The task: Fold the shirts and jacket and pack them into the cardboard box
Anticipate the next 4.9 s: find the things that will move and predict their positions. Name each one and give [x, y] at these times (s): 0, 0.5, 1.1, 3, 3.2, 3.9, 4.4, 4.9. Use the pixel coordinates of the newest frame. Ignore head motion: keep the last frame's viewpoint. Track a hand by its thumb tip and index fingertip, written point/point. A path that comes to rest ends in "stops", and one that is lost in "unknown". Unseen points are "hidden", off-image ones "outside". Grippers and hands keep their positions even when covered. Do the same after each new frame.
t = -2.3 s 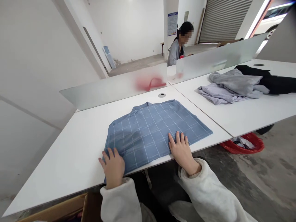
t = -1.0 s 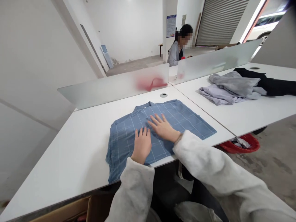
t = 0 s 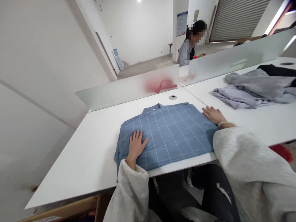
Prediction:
blue checked shirt: [164, 133] [164, 133] [164, 133] [157, 143] [154, 146] [153, 150] [152, 147] [149, 148]
left hand: [147, 138]/[141, 131] [192, 159]/[184, 143] [228, 144]/[209, 130] [149, 165]/[147, 153] [125, 170]/[117, 164] [132, 159]/[133, 146] [130, 156]/[128, 147] [121, 159]/[118, 152]
right hand: [203, 112]/[202, 108] [203, 114]/[199, 113] [216, 125]/[211, 114] [153, 128]/[146, 122] [133, 161]/[130, 154] [175, 184]/[166, 167] [175, 182]/[164, 168] [172, 177]/[157, 169]

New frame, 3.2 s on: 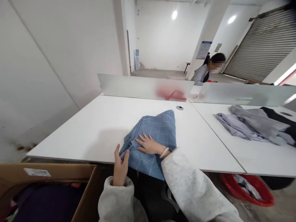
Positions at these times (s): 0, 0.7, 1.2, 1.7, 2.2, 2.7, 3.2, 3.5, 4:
left hand: [127, 150]/[119, 144] [136, 142]/[138, 133] [132, 141]/[131, 133] [126, 139]/[123, 134] [163, 155]/[164, 146] [163, 156]/[163, 145] [166, 155]/[163, 144] [165, 156]/[163, 144] [155, 167]/[157, 159]
right hand: [135, 145]/[134, 139] [166, 174]/[163, 158] [166, 174]/[161, 158] [164, 169]/[153, 159] [167, 168]/[159, 166] [161, 139]/[156, 131] [156, 123]/[156, 116] [156, 120]/[158, 114] [158, 119]/[158, 116]

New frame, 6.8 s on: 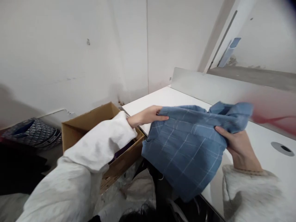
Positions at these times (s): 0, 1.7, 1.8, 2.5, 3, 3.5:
blue checked shirt: [191, 147] [108, 142] [113, 138] stops
left hand: [171, 119]/[171, 119] [88, 145]/[89, 138] [89, 145]/[90, 139] [94, 143]/[95, 146] unknown
right hand: [214, 126]/[216, 116] [125, 146]/[121, 141] [126, 149]/[122, 142] [125, 133]/[124, 132] [220, 148]/[215, 147] unknown

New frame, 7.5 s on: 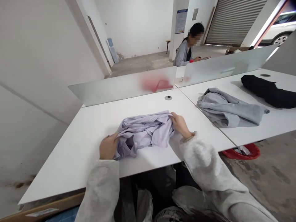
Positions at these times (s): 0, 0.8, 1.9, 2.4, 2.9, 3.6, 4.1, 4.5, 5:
lavender striped shirt: [144, 131] [146, 132] [147, 134] [147, 134] [154, 132] [157, 134] [159, 134] [163, 134] [162, 133]
left hand: [117, 136]/[119, 134] [131, 146]/[130, 143] unknown
right hand: [167, 116]/[167, 114] [162, 128]/[160, 126] [189, 132]/[185, 127] [189, 135]/[181, 130] [211, 137]/[221, 130] [194, 131]/[198, 123] [189, 131]/[184, 126] [143, 146]/[137, 140] [155, 121]/[148, 119]

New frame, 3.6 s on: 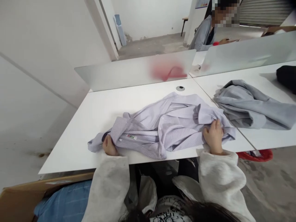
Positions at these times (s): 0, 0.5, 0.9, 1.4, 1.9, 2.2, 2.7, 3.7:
lavender striped shirt: [164, 126] [167, 127] [174, 129] [171, 128] [174, 126] [169, 138] [156, 149] [157, 149]
left hand: [108, 135]/[113, 135] [120, 135]/[122, 139] [140, 144]/[140, 139] [159, 155]/[161, 142] [147, 126]/[154, 129] [133, 123]/[132, 123] [133, 126]/[134, 127] [130, 141]/[128, 144]
right hand: [206, 128]/[212, 120] [203, 128]/[197, 122] [151, 139]/[145, 132] [167, 114]/[160, 110] [178, 112]/[177, 109] [199, 108]/[199, 111] [170, 120]/[161, 114] [146, 121]/[133, 120]

